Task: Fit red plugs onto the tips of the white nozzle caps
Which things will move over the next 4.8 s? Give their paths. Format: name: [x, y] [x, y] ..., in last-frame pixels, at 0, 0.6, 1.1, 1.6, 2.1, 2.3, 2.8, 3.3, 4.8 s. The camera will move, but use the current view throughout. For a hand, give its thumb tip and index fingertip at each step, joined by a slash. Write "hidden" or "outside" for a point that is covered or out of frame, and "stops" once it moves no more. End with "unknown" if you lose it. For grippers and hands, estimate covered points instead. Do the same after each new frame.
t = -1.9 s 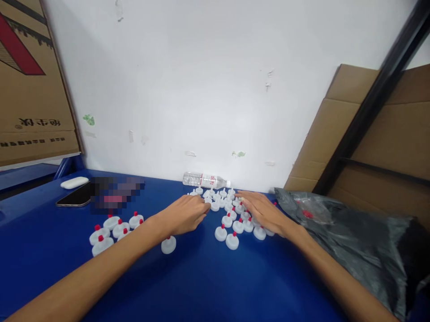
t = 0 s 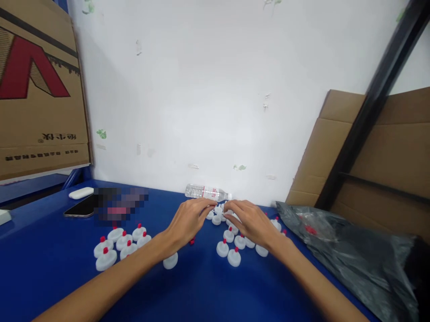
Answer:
white nozzle cap: hidden hidden hidden hidden hidden [231, 203] [221, 211] [217, 214] hidden
left hand: [213, 208]/[218, 206] [214, 211]/[215, 219] [196, 214]/[196, 221] [198, 226]/[195, 226] [199, 222]/[199, 226] [206, 212]/[207, 213] [215, 207]/[218, 208] [214, 211]/[212, 224] [190, 222]/[192, 229]
right hand: [227, 217]/[224, 214] [234, 218]/[222, 227] [246, 200]/[243, 204] [244, 201]/[242, 209] [230, 196]/[233, 201] [229, 203]/[226, 201] [221, 217]/[219, 203] [223, 219]/[217, 219] [240, 204]/[235, 211]

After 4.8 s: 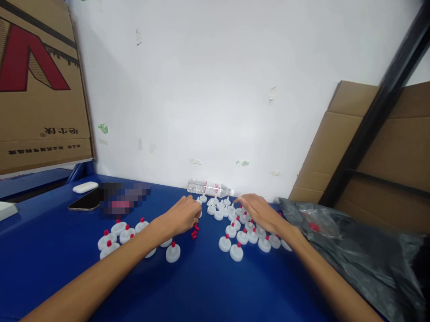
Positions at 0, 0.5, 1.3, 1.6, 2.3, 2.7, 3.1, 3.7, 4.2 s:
left hand: [192, 217]/[194, 224] [191, 215]/[192, 219] [208, 209]/[212, 205] [214, 213]/[216, 213] [216, 210]/[216, 209] [217, 210]/[211, 212] [217, 207]/[215, 210] [188, 220]/[197, 225] [194, 220]/[196, 224]
right hand: [242, 199]/[237, 206] [239, 200]/[237, 211] [225, 217]/[220, 203] [223, 218]/[216, 206] [233, 215]/[219, 203] [229, 215]/[218, 206] [224, 214]/[220, 208] [237, 205]/[231, 207] [238, 203]/[236, 214]

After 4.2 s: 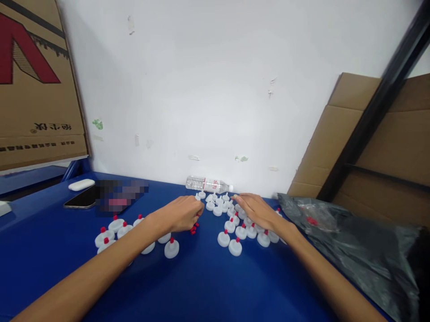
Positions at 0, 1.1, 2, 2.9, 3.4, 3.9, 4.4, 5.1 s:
white nozzle cap: hidden [240, 208] [226, 207] [224, 207] [231, 208] [232, 211] hidden hidden
left hand: [193, 216]/[195, 220] [202, 209]/[205, 211] [210, 204]/[221, 204] [213, 205]/[216, 210] [189, 201]/[190, 206] [194, 206]/[195, 209] [215, 201]/[216, 202] [199, 221]/[200, 225]
right hand: [236, 199]/[235, 209] [234, 207]/[233, 207] [220, 215]/[221, 205] [218, 214]/[218, 208] [229, 205]/[230, 203] [230, 206]/[233, 207] [219, 214]/[217, 199] [226, 207]/[221, 195]

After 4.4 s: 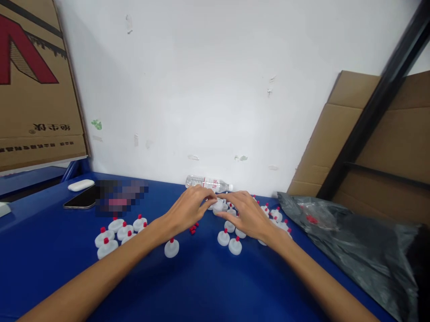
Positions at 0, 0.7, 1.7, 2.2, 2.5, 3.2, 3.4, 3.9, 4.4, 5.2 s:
white nozzle cap: [219, 205] [224, 201] [222, 201] [222, 202] [223, 205] [222, 215] [220, 218] [220, 222] stops
small red plug: hidden hidden [217, 196] [218, 201] [218, 205] [220, 211] [220, 213] hidden hidden hidden
left hand: [216, 200]/[216, 202] [199, 220]/[200, 224] [214, 202]/[220, 202] [215, 200]/[216, 208] [216, 202]/[216, 204] [193, 223]/[194, 230] [192, 222]/[195, 229] [204, 213]/[202, 216] [211, 204]/[211, 205] [217, 203]/[220, 203]
right hand: [220, 213]/[217, 198] [227, 206]/[221, 195] [224, 208]/[218, 195] [224, 207]/[218, 195] [222, 209]/[217, 200] [220, 215]/[221, 212] [219, 218]/[220, 216] [221, 214]/[214, 209] [220, 212]/[219, 204] [221, 212]/[220, 196]

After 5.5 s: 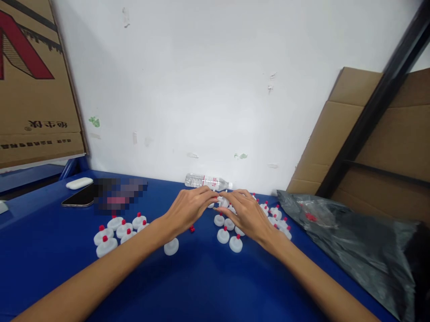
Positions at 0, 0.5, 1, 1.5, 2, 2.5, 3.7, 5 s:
white nozzle cap: hidden hidden hidden hidden [228, 197] [223, 199] [219, 204] [217, 210]
left hand: [216, 200]/[218, 197] [217, 199]/[215, 209] [206, 203]/[208, 207] [198, 222]/[195, 220] [195, 227]/[194, 230] [202, 204]/[203, 207] [218, 199]/[213, 215] [200, 224]/[188, 228]
right hand: [219, 209]/[216, 195] [217, 212]/[213, 197] [227, 202]/[220, 198] [226, 204]/[220, 208] [229, 201]/[224, 192] [223, 207]/[217, 191] [226, 208]/[211, 201] [222, 208]/[216, 211]

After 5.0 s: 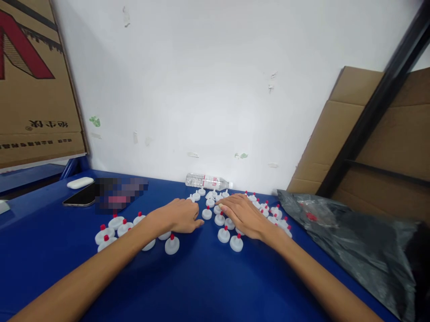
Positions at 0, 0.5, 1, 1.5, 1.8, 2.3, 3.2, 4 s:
white nozzle cap: hidden hidden hidden hidden [221, 205] [221, 200] [220, 199] [218, 195]
small red plug: hidden hidden hidden [204, 189] [217, 196] hidden hidden hidden
left hand: [200, 224]/[189, 227] [197, 196]/[196, 199] [189, 198]/[190, 204] [204, 191]/[206, 192] [218, 199]/[219, 199] [213, 200]/[220, 200] [215, 201]/[214, 204] [209, 191]/[211, 193]
right hand: [223, 207]/[217, 210] [228, 202]/[224, 206] [228, 205]/[226, 209] [221, 209]/[219, 192] [218, 213]/[216, 201] [222, 208]/[218, 199] [224, 208]/[217, 200] [219, 209]/[217, 189]

